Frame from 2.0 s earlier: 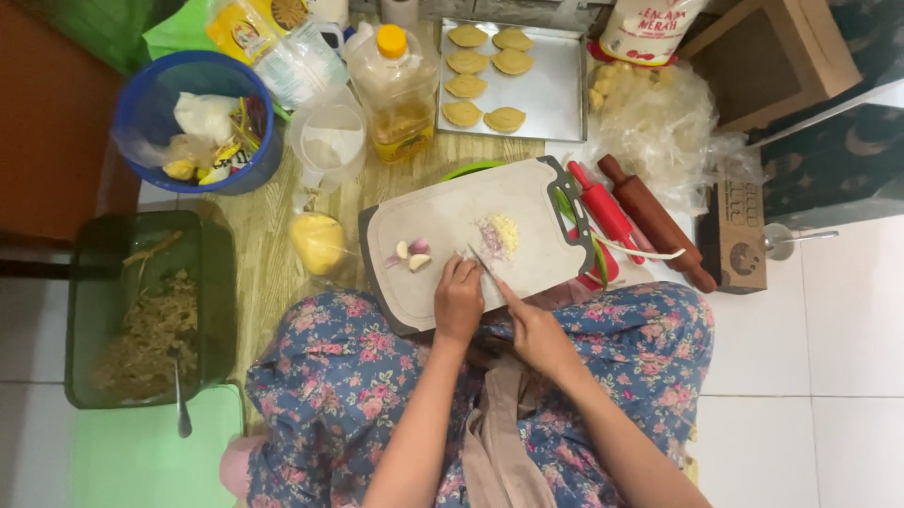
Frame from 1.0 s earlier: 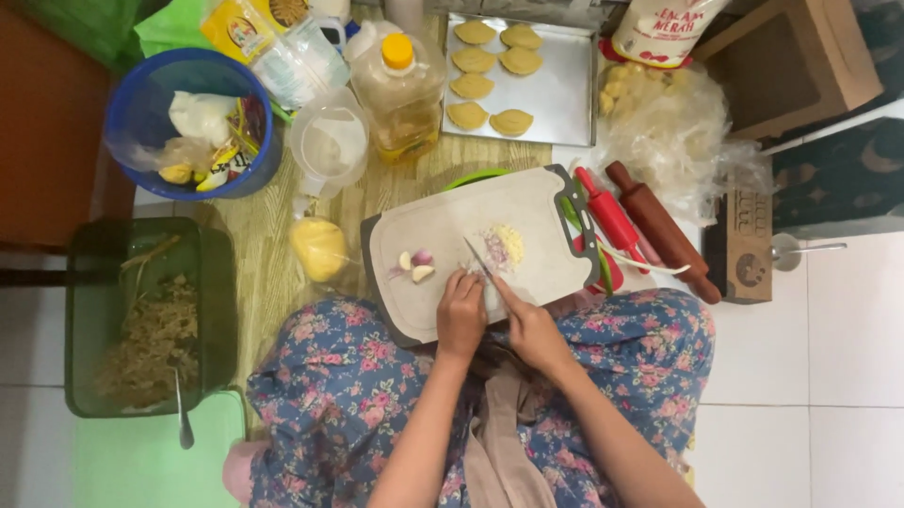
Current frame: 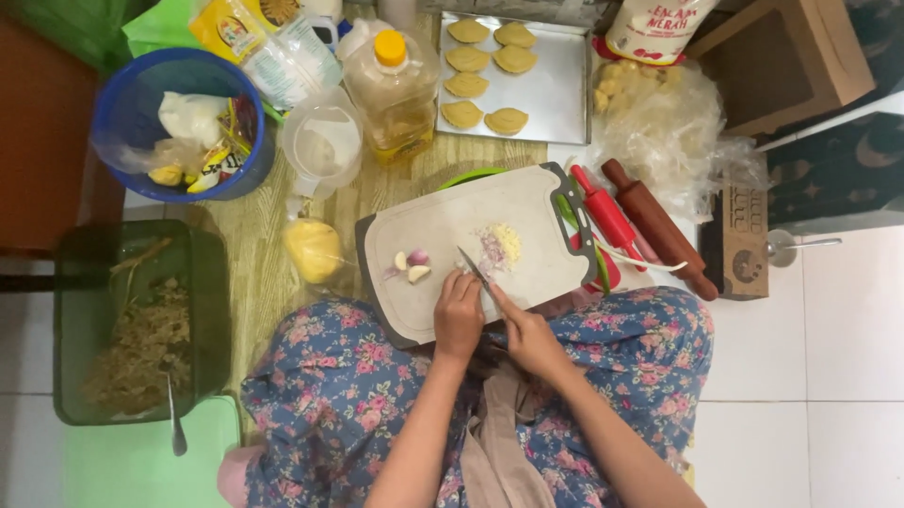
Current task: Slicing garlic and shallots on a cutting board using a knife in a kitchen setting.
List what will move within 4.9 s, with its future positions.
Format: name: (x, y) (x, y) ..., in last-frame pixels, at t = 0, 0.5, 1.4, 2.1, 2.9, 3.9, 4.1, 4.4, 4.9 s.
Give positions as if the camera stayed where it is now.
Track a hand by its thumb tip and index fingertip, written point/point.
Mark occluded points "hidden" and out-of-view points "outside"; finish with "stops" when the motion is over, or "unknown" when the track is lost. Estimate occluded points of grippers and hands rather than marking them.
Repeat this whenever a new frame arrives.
left hand: (476, 285)/(481, 282) (482, 282)/(481, 265) (481, 277)/(486, 275) (480, 279)/(485, 277) (484, 290)/(463, 266) (483, 285)/(487, 276) stops
right hand: (510, 318)/(489, 283) (516, 312)/(499, 278) (523, 333)/(502, 296) (509, 316)/(489, 280) (517, 312)/(502, 279) (521, 326)/(500, 291) (521, 328)/(502, 291) (516, 332)/(498, 292) (515, 326)/(496, 287)

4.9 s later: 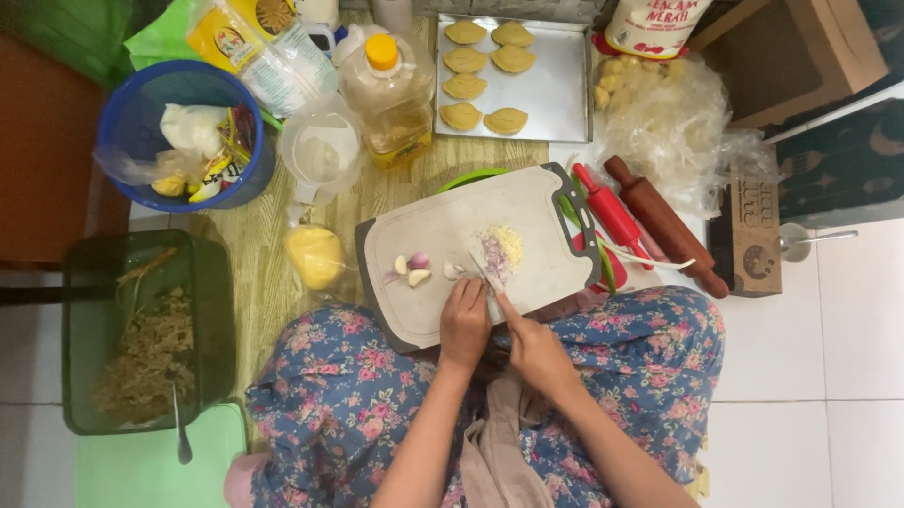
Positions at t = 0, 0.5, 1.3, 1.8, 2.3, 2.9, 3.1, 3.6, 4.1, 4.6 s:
left hand: (481, 292)/(487, 282) (483, 290)/(486, 283) (481, 291)/(486, 283) (480, 291)/(486, 283) (480, 292)/(486, 286) (480, 290)/(486, 286) (479, 291)/(485, 287) (479, 290)/(484, 285) (478, 293)/(475, 279) (480, 289)/(471, 267)
right hand: (516, 332)/(496, 292) (511, 326)/(491, 288) (514, 333)/(494, 293) (521, 340)/(499, 299) (521, 338)/(499, 301) (520, 334)/(497, 298) (503, 314)/(483, 281) (505, 319)/(487, 284) (521, 323)/(504, 288) (524, 325)/(510, 289)

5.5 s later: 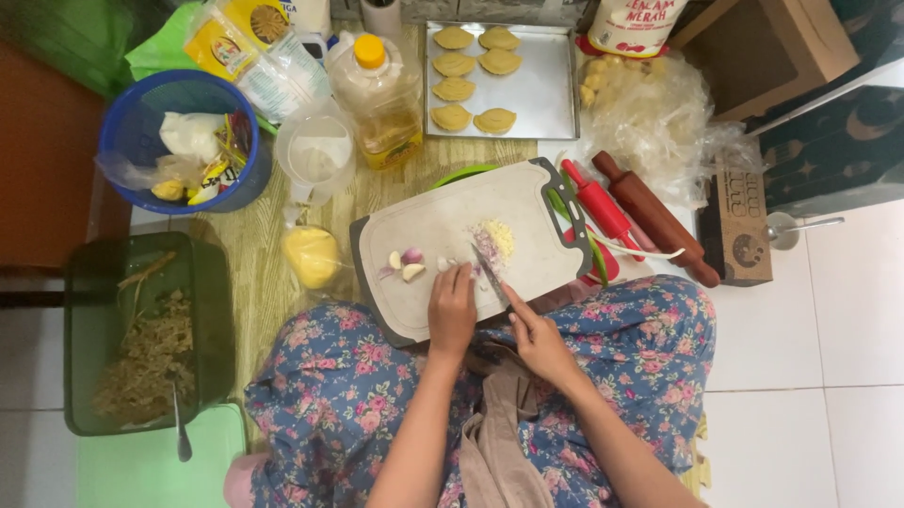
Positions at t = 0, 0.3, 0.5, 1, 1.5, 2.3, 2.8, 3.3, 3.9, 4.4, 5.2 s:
small kitchen knife: (493, 277) (495, 276) (494, 277) (494, 277) (486, 281) (489, 277) (488, 279) (475, 270) (475, 265) (474, 272) (476, 263)
left hand: (469, 280)/(470, 263) (488, 292)/(475, 265) (485, 279)/(475, 258) (479, 281)/(478, 273) (471, 282)/(471, 267) stops
right hand: (516, 317)/(502, 285) (516, 318)/(502, 284) (513, 316)/(500, 283) (514, 316)/(500, 283) (508, 320)/(493, 285) (511, 320)/(497, 285) (510, 320)/(494, 287) (503, 310)/(484, 277) (504, 306)/(484, 270) (501, 315)/(481, 279) (501, 304)/(482, 267)

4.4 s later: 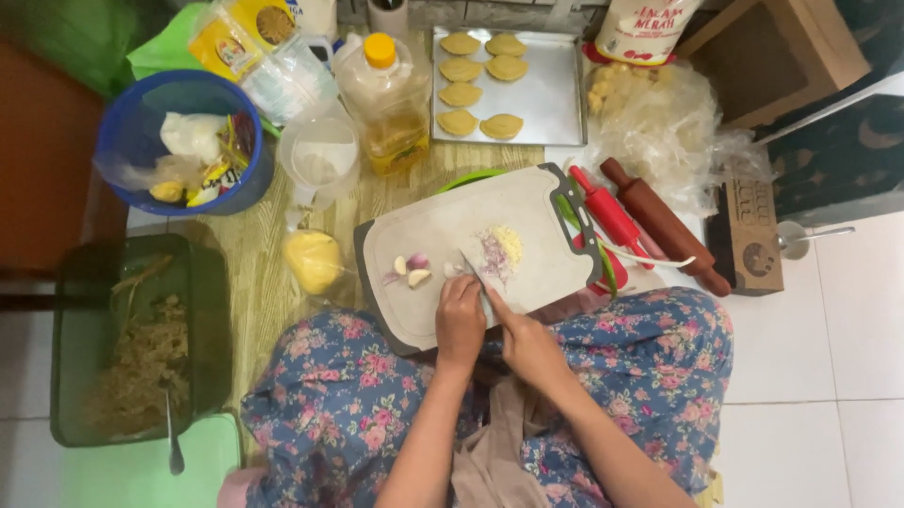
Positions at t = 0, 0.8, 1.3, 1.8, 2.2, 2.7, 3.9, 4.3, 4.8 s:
left hand: (475, 289)/(481, 286) (472, 288)/(480, 283) (474, 287)/(479, 283) (473, 292)/(479, 285) (474, 292)/(479, 287) (474, 292)/(481, 290) (471, 293)/(479, 292) (472, 292)/(481, 280) (441, 283)/(443, 259)

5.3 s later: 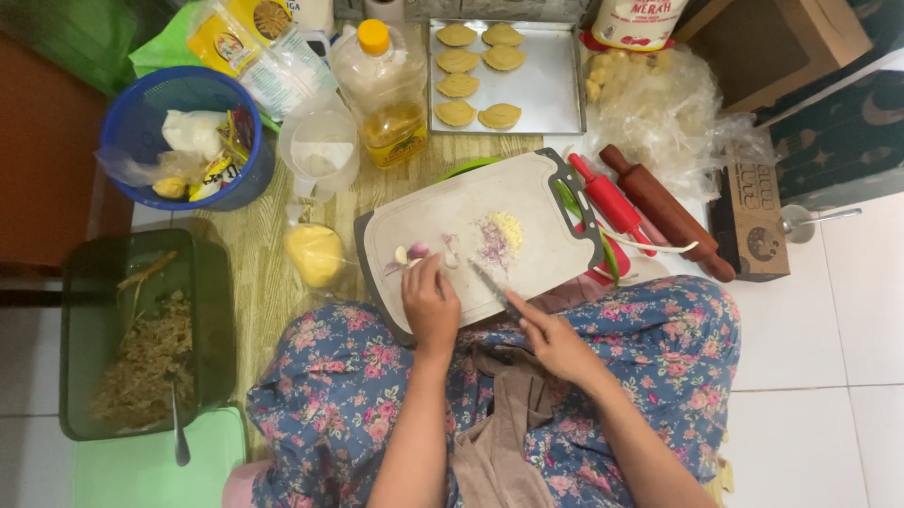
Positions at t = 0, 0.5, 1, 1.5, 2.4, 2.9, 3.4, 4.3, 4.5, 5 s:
small kitchen knife: (496, 291) (493, 279) (488, 281) (485, 277) (474, 267) (484, 281) (485, 281) (483, 275) (494, 288) (499, 281)
peeled shallot half: (451, 260) (468, 260) (469, 266) (468, 265) (467, 264) (472, 274) (472, 274) (464, 273) hidden hidden
left hand: (439, 274)/(442, 256) (471, 275)/(477, 265) (474, 279)/(479, 272) (472, 281)/(477, 273) (472, 279)/(477, 273) (474, 285)/(481, 281) (476, 290)/(480, 286) (470, 282)/(469, 274) (465, 279)/(474, 265) (444, 269)/(451, 249)
right hand: (527, 325)/(506, 292) (518, 319)/(501, 286) (521, 327)/(497, 291) (522, 326)/(497, 290) (503, 309)/(481, 274) (517, 329)/(495, 294) (515, 325)/(494, 290) (517, 315)/(492, 279) (533, 325)/(507, 295) (534, 318)/(513, 289)

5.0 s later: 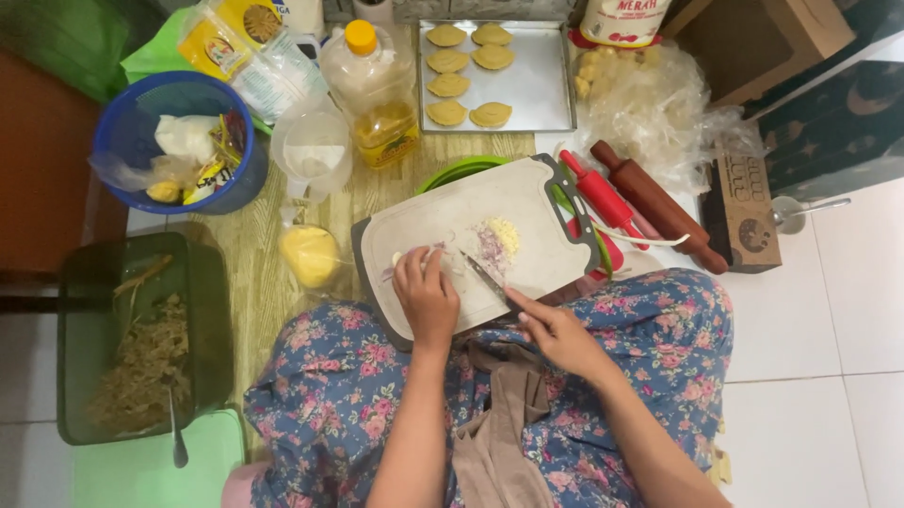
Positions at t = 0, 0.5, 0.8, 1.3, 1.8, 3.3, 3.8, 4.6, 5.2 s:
small kitchen knife: (490, 282) (492, 264) (486, 273) (486, 274) (492, 274) (476, 275) (487, 279) (480, 279) (470, 279)
left hand: (435, 271)/(442, 251) (448, 274)/(452, 268) (457, 275)/(461, 273) (461, 279)/(465, 267) (470, 276)/(471, 266) (467, 281)/(473, 274) (463, 278)/(468, 276) stops
right hand: (526, 319)/(505, 290) (515, 303)/(501, 274) (512, 312)/(499, 281) (512, 312)/(497, 281) (512, 312)/(499, 280) (500, 321)/(481, 286) (512, 323)/(493, 288) (508, 322)/(488, 289) (500, 325)/(480, 290)

